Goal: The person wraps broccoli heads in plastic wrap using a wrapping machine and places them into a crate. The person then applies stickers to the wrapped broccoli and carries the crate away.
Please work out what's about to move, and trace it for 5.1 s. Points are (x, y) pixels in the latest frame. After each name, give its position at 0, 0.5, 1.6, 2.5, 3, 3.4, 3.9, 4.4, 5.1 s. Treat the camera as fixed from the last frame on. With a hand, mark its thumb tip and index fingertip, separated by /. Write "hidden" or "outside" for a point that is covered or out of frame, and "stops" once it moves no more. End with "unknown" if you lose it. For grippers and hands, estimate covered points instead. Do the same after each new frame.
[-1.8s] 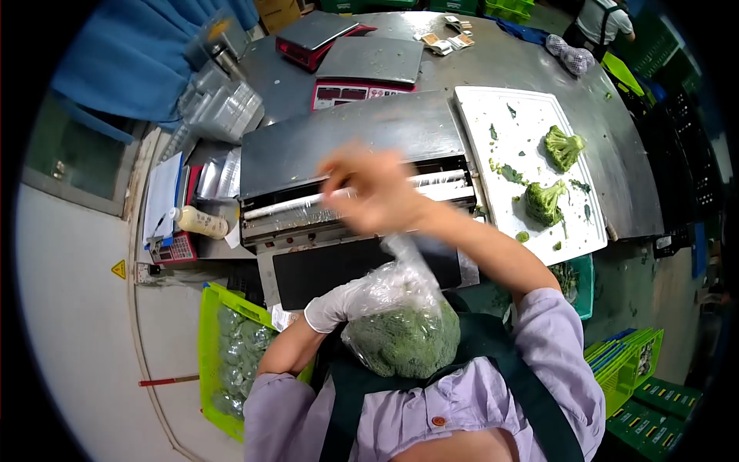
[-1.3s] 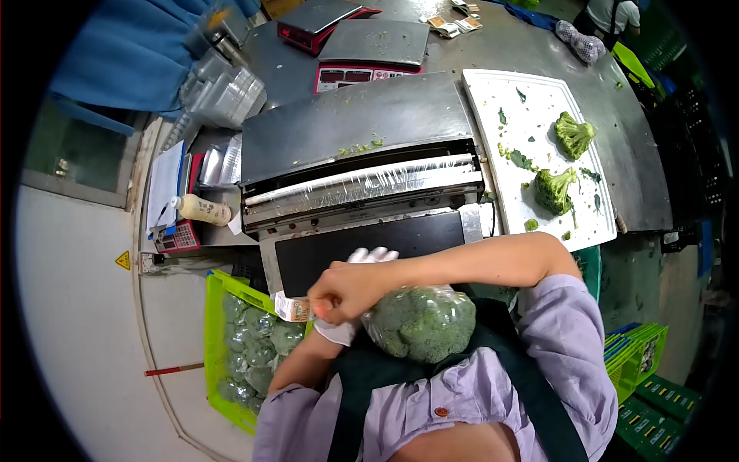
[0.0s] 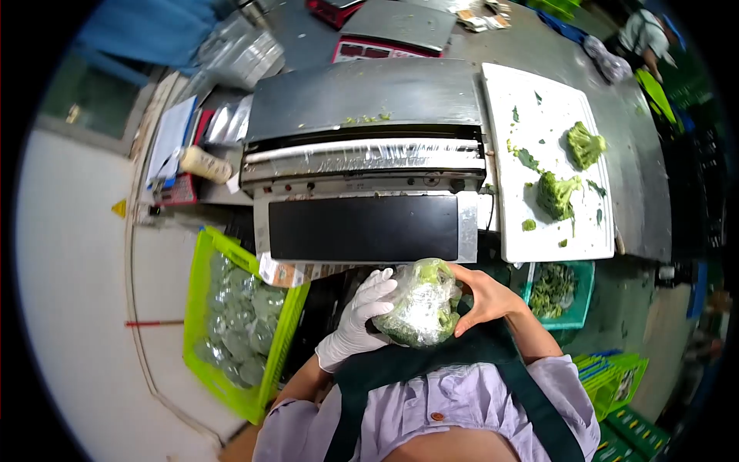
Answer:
plastic-wrapped broccoli head: (418, 305) (388, 354) (230, 403) (236, 392) (244, 386) stops
left hand: (408, 338)/(391, 306) (391, 370)/(357, 336) (228, 407)/(224, 408) (237, 394)/(229, 389) (235, 376)/(235, 384) (235, 375)/(235, 383) (253, 378)/(229, 371) (236, 374)/(226, 371) (221, 365)/(231, 378)
right hand: (453, 339)/(433, 263) (417, 315)/(404, 313) (233, 383)/(218, 365) (222, 369)/(216, 356) (225, 375)/(217, 364) (229, 376)/(220, 371) (359, 355)/(369, 335) (344, 283)/(347, 264) (306, 285)/(307, 270)

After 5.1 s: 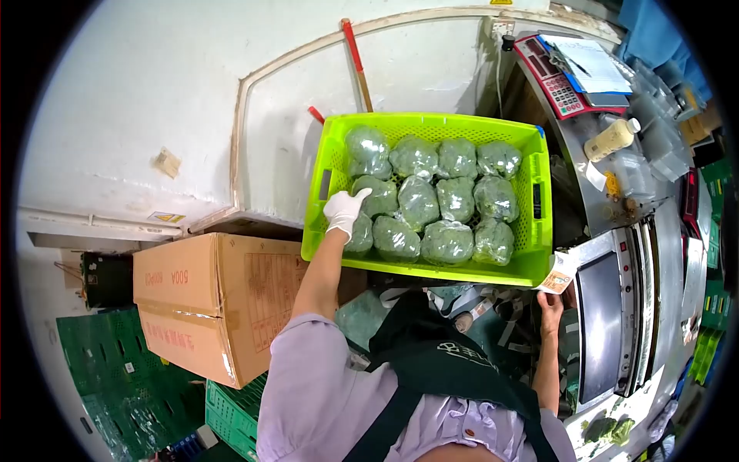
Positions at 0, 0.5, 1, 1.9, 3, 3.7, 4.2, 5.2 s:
strip of sticker labels: (558, 277) (519, 335) (502, 333) (563, 344) (432, 274) (434, 253) (426, 249) (396, 233)
left hand: (370, 189)/(348, 202) (369, 191)/(351, 201) (482, 332)/(493, 302) (514, 334)/(517, 322) (426, 288)/(429, 279) (426, 261)/(432, 246) (432, 261)/(419, 261) (401, 251)/(401, 239)
right hand: (539, 293)/(545, 284) (515, 343)/(516, 335) (477, 346)/(478, 334) (548, 350)/(551, 343) (507, 144)/(515, 147) (483, 156)/(501, 140) (448, 254)/(446, 253) (438, 160)/(450, 136)

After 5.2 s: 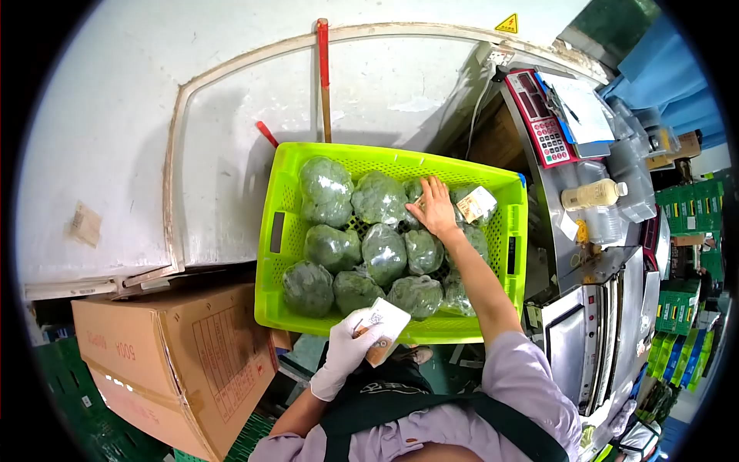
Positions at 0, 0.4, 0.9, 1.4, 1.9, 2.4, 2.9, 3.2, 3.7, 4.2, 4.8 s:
strip of sticker labels: (383, 330) (384, 331) (335, 311) (340, 302) (348, 325) (305, 308) (311, 309) (316, 309) (396, 343) (394, 350) (407, 344)
left hand: (378, 330)/(375, 314) (378, 318)/(376, 308) (340, 332)/(336, 318) (345, 334)/(340, 320) (347, 320)/(341, 299) (302, 323)/(300, 321) (305, 324)/(303, 321) (313, 328)/(310, 325) (396, 349)/(385, 333) (390, 359)/(386, 342) (402, 354)/(400, 335)
right hand: (408, 205)/(425, 179) (398, 314)/(399, 304) (388, 179)/(395, 179) (360, 199)/(375, 173) (352, 327)/(370, 324) (316, 199)/(333, 203) (304, 206)/(301, 173) (312, 229)/(311, 210) (419, 327)/(422, 323) (481, 236)/(491, 242) (458, 238)/(481, 229)

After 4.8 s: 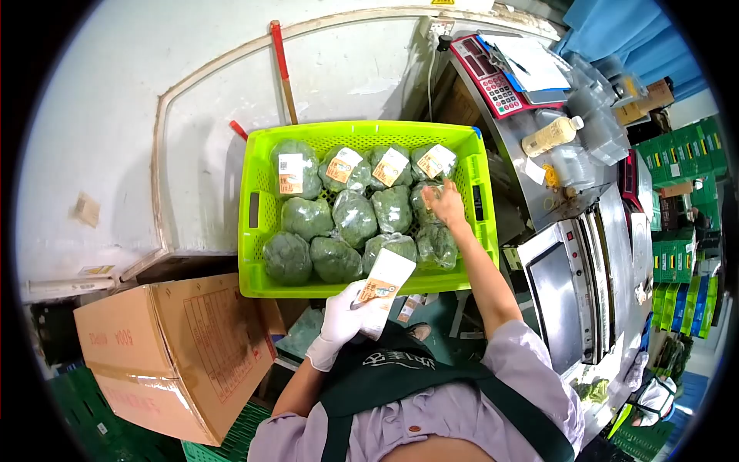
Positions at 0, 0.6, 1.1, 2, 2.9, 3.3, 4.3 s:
strip of sticker labels: (381, 289) (376, 314) (350, 296) (365, 278) (369, 269) (377, 298) (337, 302)
left hand: (377, 300)/(373, 281) (371, 301)/(358, 305) (345, 306)/(340, 304) (357, 293)/(357, 289) (359, 281)/(359, 280) (368, 293)/(365, 282) (330, 311)/(326, 309)
right hand: (423, 193)/(446, 184) (394, 306)/(393, 301) (413, 199)/(418, 195) (373, 202)/(385, 186) (382, 206)/(399, 185) (383, 289)/(388, 290) (330, 220)/(343, 193)

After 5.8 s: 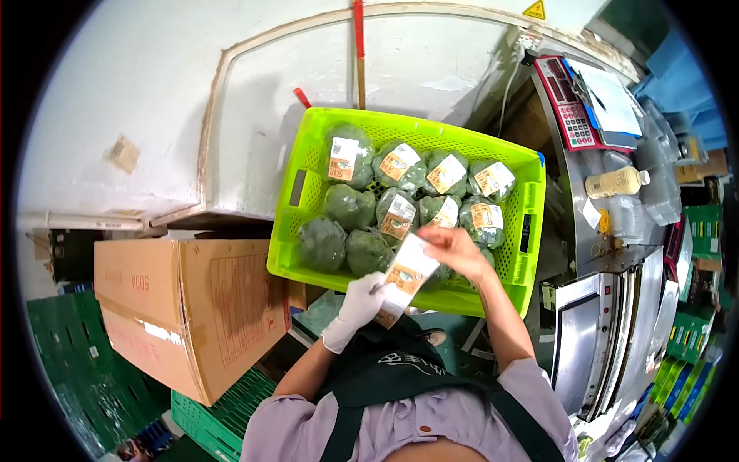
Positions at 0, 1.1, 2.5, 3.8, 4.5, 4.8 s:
strip of sticker labels: (405, 277) (296, 296) (335, 299) (389, 317) (416, 352) (386, 340)
left hand: (390, 286)/(386, 283) (292, 303)/(294, 302) (329, 313)/(325, 306) (381, 328)/(377, 322) (417, 353)/(419, 335) (372, 344)/(365, 340)
right hand: (422, 248)/(418, 235) (352, 213)/(352, 200) (345, 234)/(341, 235) (481, 253)/(504, 246) (426, 352)/(430, 348) (466, 284)/(465, 286)

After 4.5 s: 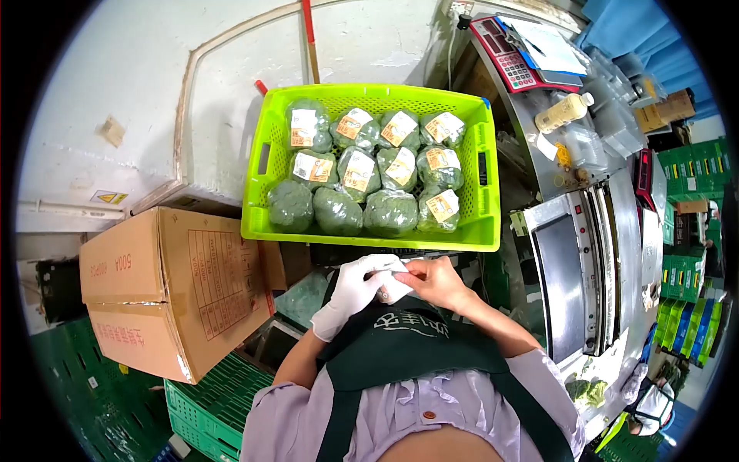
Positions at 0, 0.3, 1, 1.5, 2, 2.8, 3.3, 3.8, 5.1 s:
strip of sticker labels: (390, 280) (358, 273) (316, 269) (344, 281) (295, 275) (272, 260) (284, 253) (316, 246) (350, 233)
white and orange sticker: hidden (413, 215) (386, 214) (395, 219) stops
white and orange sticker: hidden hidden hidden hidden (354, 206) (326, 213) stops
left hand: (391, 279)/(389, 261) (344, 277)/(337, 276) (305, 276)/(301, 276) (342, 292)/(339, 259) (290, 291)/(287, 285) (270, 268)/(275, 264) (286, 257)/(292, 253) (312, 246)/(317, 244) (356, 245)/(354, 249)
right hand: (400, 277)/(404, 276) (426, 206)/(427, 211) (375, 228)/(370, 206) (359, 274)/(368, 273) (350, 201)/(361, 187) (334, 230)/(311, 207) (315, 289)/(304, 273) (351, 276)/(344, 268) (458, 305)/(463, 301)

